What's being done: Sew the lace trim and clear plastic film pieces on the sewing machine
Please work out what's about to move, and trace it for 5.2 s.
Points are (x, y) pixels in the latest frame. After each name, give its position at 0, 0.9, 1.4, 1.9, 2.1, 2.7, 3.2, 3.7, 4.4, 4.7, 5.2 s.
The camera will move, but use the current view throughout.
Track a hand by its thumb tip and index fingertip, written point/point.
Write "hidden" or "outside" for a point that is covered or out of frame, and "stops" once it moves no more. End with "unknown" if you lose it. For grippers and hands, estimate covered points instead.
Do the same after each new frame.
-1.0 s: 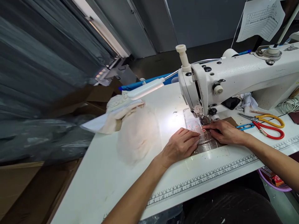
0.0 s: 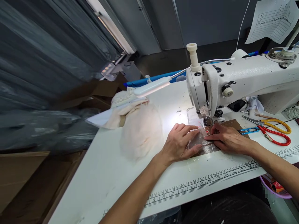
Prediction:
sheer pale pink mesh piece: (200, 136) (201, 134) (200, 132) (200, 130) (200, 130) (200, 130) (201, 130) (201, 131) (200, 129) (200, 128) (199, 125)
left hand: (202, 146)/(201, 133) (204, 140)/(203, 126) (205, 138)/(203, 127) (202, 132)/(203, 122) (202, 132)/(204, 122) (203, 133)/(204, 122) (203, 132)/(204, 122) (203, 142)/(204, 141) (203, 146)/(206, 141) (202, 145)/(207, 139) (202, 142)/(206, 134)
right hand: (214, 140)/(203, 140) (215, 140)/(203, 140) (214, 139)/(204, 138) (212, 137)/(203, 134) (212, 137)/(204, 134) (212, 137)/(204, 135) (214, 136)/(203, 134) (214, 136)/(204, 133) (214, 136)/(204, 133) (214, 136)/(204, 132) (211, 133)/(204, 128)

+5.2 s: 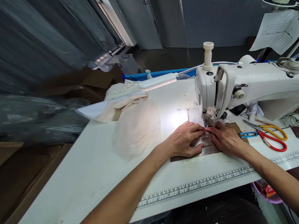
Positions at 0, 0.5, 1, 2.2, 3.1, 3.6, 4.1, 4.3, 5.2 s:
sheer pale pink mesh piece: (200, 126) (200, 124) (198, 119) (197, 117) (190, 113) hidden hidden hidden hidden
left hand: (202, 144)/(207, 136) (202, 141)/(206, 131) (204, 139)/(203, 128) (204, 137)/(203, 121) (192, 118)/(189, 118) unknown
right hand: (212, 135)/(205, 129) (211, 135)/(205, 129) (213, 121)/(215, 132) (224, 128)/(218, 128) (219, 145)/(209, 143) (218, 145)/(207, 143) (217, 150)/(207, 148) (218, 148)/(210, 147) (232, 133)/(227, 122)

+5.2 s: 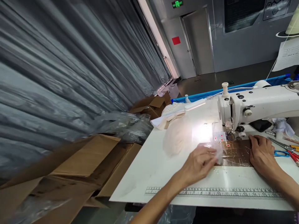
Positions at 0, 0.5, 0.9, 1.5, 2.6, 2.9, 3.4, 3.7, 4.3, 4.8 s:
sheer pale pink mesh piece: (215, 152) (219, 153) (227, 172) (218, 141) (224, 152) (225, 151) (224, 146) (224, 147) (220, 144) (223, 146)
left hand: (215, 160)/(216, 160) (210, 147)/(210, 146) (225, 158)/(226, 160) (216, 131)/(215, 133) (224, 148)/(227, 142) (224, 150)/(226, 151) (227, 147)/(227, 148) (225, 152)/(225, 155) stops
right hand: (254, 148)/(248, 136) (251, 144)/(245, 135) (232, 168)/(225, 145) (229, 143)/(227, 144) (229, 148)/(225, 146) (236, 145)/(230, 145) (231, 145)/(225, 141) (232, 148)/(224, 144) (231, 151)/(222, 145) (231, 149)/(223, 142)

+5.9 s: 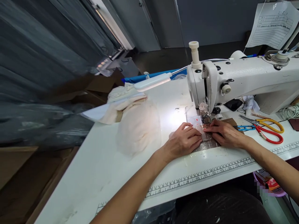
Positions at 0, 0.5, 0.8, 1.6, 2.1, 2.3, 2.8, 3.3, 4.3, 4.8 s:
sheer pale pink mesh piece: (200, 133) (199, 134) (199, 134) (199, 133) (198, 125) (198, 125) (198, 125) (198, 126) (198, 129) (198, 126)
left hand: (202, 138)/(201, 140) (201, 140)/(201, 140) (199, 135)/(198, 137) (201, 135)/(201, 129) (199, 130)/(200, 124) (199, 129)/(201, 122) (200, 129)/(202, 122) (200, 129)/(201, 122) (200, 138)/(201, 138) (200, 141)/(202, 138)
right hand: (213, 132)/(202, 131) (212, 138)/(202, 140) (212, 139)/(202, 141) (211, 139)/(203, 139) (209, 134)/(203, 133) stops

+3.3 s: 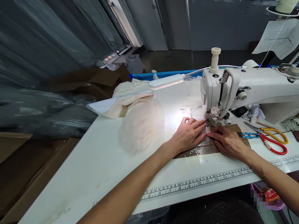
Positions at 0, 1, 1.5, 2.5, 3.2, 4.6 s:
sheer pale pink mesh piece: (204, 129) (204, 132) (204, 129) (201, 124) (200, 119) (199, 114)
left hand: (206, 133)/(207, 125) (205, 141)/(206, 142) (206, 145)/(207, 142) (205, 143)/(207, 136) (206, 140)/(206, 131) (207, 134)/(206, 121)
right hand: (214, 137)/(206, 135) (215, 137)/(207, 134) (215, 137)/(207, 135) (215, 136)/(206, 131) (213, 135)/(208, 130) (222, 131)/(218, 131)

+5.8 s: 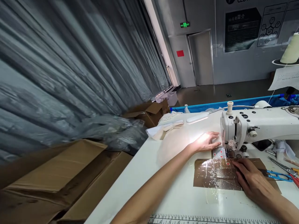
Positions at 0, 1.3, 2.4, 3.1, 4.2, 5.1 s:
sheer pale pink mesh piece: hidden (175, 152) (221, 171) (220, 172) (226, 171) (221, 172)
left hand: (220, 144)/(219, 142) (172, 148)/(171, 150) (215, 163)/(216, 165) (207, 162)/(204, 153) (228, 165)/(228, 171) (217, 165)/(215, 167)
right hand: (239, 171)/(229, 161) (240, 173)/(233, 168) (241, 172)/(231, 165) (235, 176)/(227, 164) (230, 172)/(230, 174) (233, 171)/(224, 170)

